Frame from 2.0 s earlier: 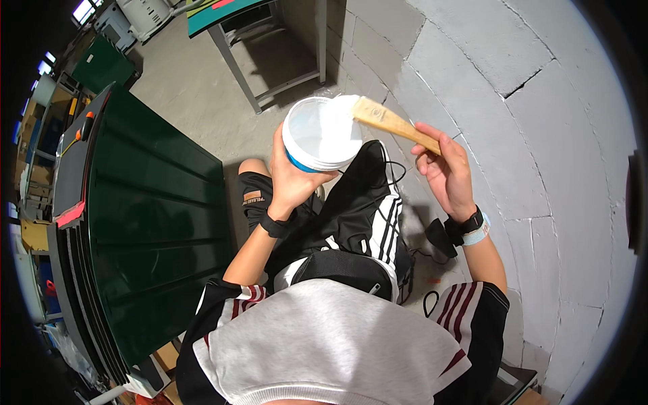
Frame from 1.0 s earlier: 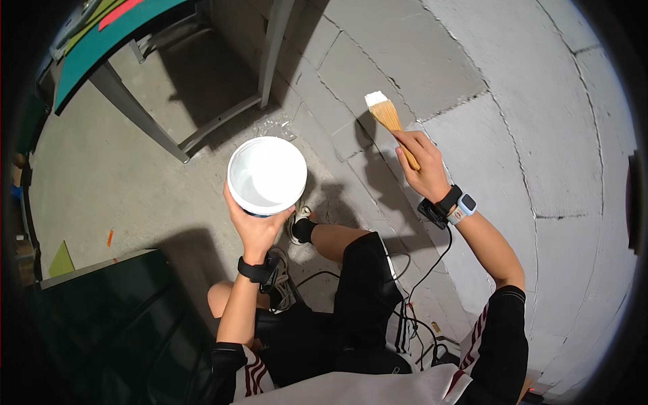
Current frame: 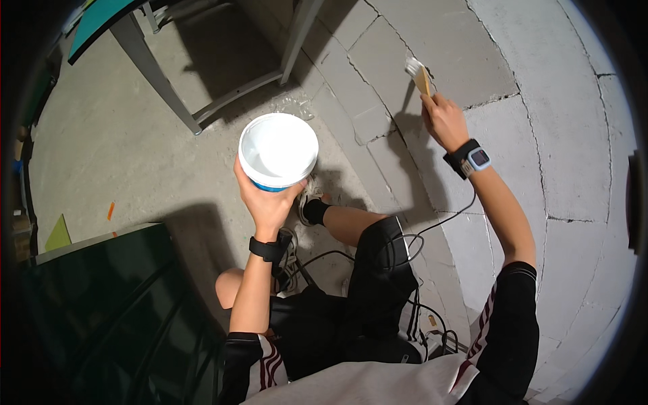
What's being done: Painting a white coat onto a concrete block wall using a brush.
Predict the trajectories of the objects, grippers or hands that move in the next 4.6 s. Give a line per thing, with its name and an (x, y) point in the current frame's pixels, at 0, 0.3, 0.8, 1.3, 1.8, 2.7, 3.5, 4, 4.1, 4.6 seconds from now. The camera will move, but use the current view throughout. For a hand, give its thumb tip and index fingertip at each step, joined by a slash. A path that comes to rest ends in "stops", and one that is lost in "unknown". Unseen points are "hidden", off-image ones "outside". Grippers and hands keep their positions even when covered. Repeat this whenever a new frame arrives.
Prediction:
white paint tub with blue label: (278, 152) (285, 149) (291, 150) (290, 151) (289, 151) hidden (298, 155) (322, 174) (347, 189) (457, 309)
wooden-handled paintbrush: (424, 85) (417, 85) (421, 92) (444, 130) (424, 110) (428, 123) (438, 120) (503, 194) (522, 215) (558, 277)
left hand: (304, 180)/(247, 146) (310, 177)/(256, 144) (313, 179)/(263, 144) stops
right hand: (426, 110)/(426, 103) (424, 116)/(422, 103) (425, 116)/(423, 104) (442, 147)/(444, 139) (428, 137)/(422, 123) (422, 147)/(426, 144) (435, 150)/(436, 145) (490, 220)/(496, 207) (506, 239)/(517, 225) (579, 287)/(564, 269)

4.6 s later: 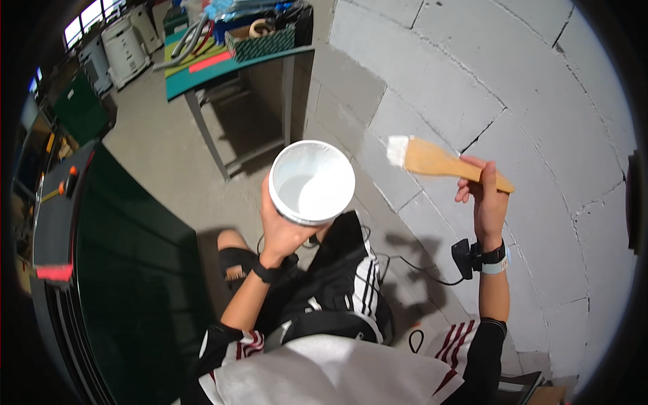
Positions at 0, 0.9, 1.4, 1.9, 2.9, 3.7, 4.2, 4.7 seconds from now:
white paint tub with blue label: (311, 183) (350, 222) (346, 215) (348, 181) (319, 158) (300, 166) stops
wooden-handled paintbrush: (443, 164) (381, 213) (378, 204) (394, 165) (392, 105) (395, 111) (391, 117) (383, 117)
left hand: (329, 223)/(283, 167) (357, 248)/(321, 197) (354, 241)/(317, 190) (357, 213)/(322, 158) (327, 180)/(302, 150) (308, 185)/(285, 160) stops
right hand: (486, 160)/(456, 160) (388, 202)/(381, 203) (381, 196)/(378, 197) (409, 151)/(397, 159) (400, 111)/(398, 107) (402, 117)/(401, 113) (400, 119)/(399, 115) (378, 134)/(380, 133)

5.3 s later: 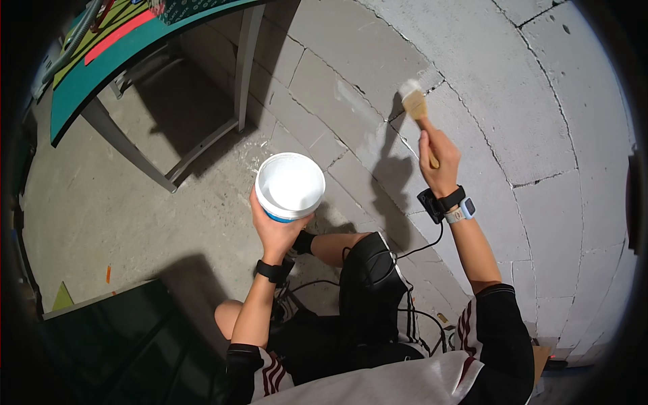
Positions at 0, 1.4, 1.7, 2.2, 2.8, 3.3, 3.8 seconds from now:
wooden-handled paintbrush: (420, 116) (437, 98) (417, 102) (436, 119) (422, 119) (435, 97) (438, 96)
right hand: (424, 133)/(423, 117) (434, 120)/(433, 99) (405, 122)/(404, 110) (426, 134)/(423, 125) (424, 129)/(425, 119) (423, 114)/(426, 103) (428, 116)/(427, 105)

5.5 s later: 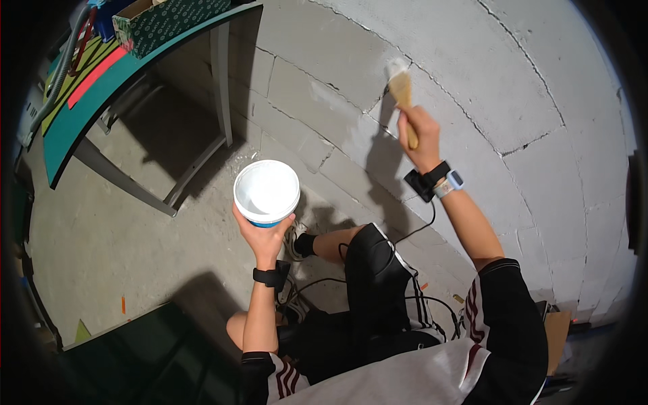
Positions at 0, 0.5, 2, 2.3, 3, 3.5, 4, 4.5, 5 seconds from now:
wooden-handled paintbrush: (404, 98) (383, 113) (385, 91) (363, 110) (398, 86) (390, 107) (424, 87) (421, 84) (412, 89)
right hand: (401, 116)/(396, 109) (389, 120)/(385, 112) (376, 112)/(378, 93) (360, 124)/(362, 109) (388, 110)/(391, 96) (387, 122)/(389, 108) (440, 94)/(427, 86) (436, 92)/(426, 84) (423, 97)/(415, 87)

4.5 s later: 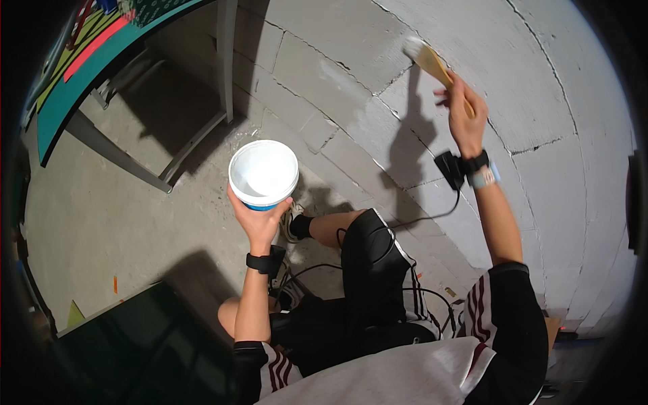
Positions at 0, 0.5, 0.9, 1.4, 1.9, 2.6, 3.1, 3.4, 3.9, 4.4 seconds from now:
white paint tub with blue label: (263, 175) (266, 174) (269, 177) (259, 175) (260, 176) (259, 171) (265, 173) (270, 173) (288, 169) (309, 178)
wooden-handled paintbrush: (437, 72) (428, 75) (411, 55) (407, 73) (405, 87) (446, 63) (445, 62) (414, 85) (397, 160) (340, 169)
left hand: (291, 197)/(239, 173) (292, 198)/(240, 173) (295, 199)/(244, 173) (286, 196)/(236, 174) (288, 197)/(237, 174) (287, 192)/(238, 172) (291, 193)/(245, 173) (294, 192)/(248, 170) (309, 195)/(262, 163) (320, 203)/(280, 162)
right hand: (453, 82)/(442, 72) (439, 85)/(431, 74) (428, 65)/(420, 54) (420, 83)/(414, 72) (418, 101)/(413, 91) (450, 81)/(446, 67) (448, 74)/(441, 65) (427, 86)/(421, 83) (417, 169)/(407, 161) (352, 159)/(349, 176)

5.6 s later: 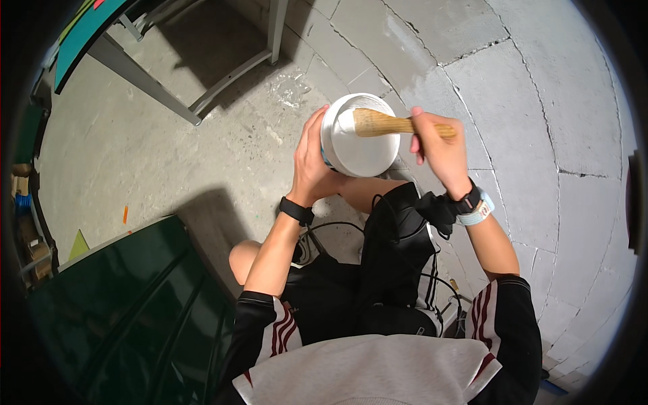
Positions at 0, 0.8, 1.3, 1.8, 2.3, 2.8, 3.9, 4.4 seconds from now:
white paint tub with blue label: (359, 136) (350, 123) (348, 122) (346, 122) (340, 120) (341, 124) (328, 124) (327, 125)
wooden-handled paintbrush: (391, 125) (403, 122) (397, 129) (398, 131) (423, 67) (418, 61) (432, 91) (438, 85)
left hand: (361, 162)/(331, 110) (355, 155)/(318, 105) unknown
right hand: (412, 111)/(407, 142) (439, 129)/(434, 135) (436, 128)/(436, 141) (430, 127)/(413, 145) (434, 87)/(432, 77) (423, 88)/(422, 78) (434, 115)/(438, 111) (441, 112)/(443, 104)

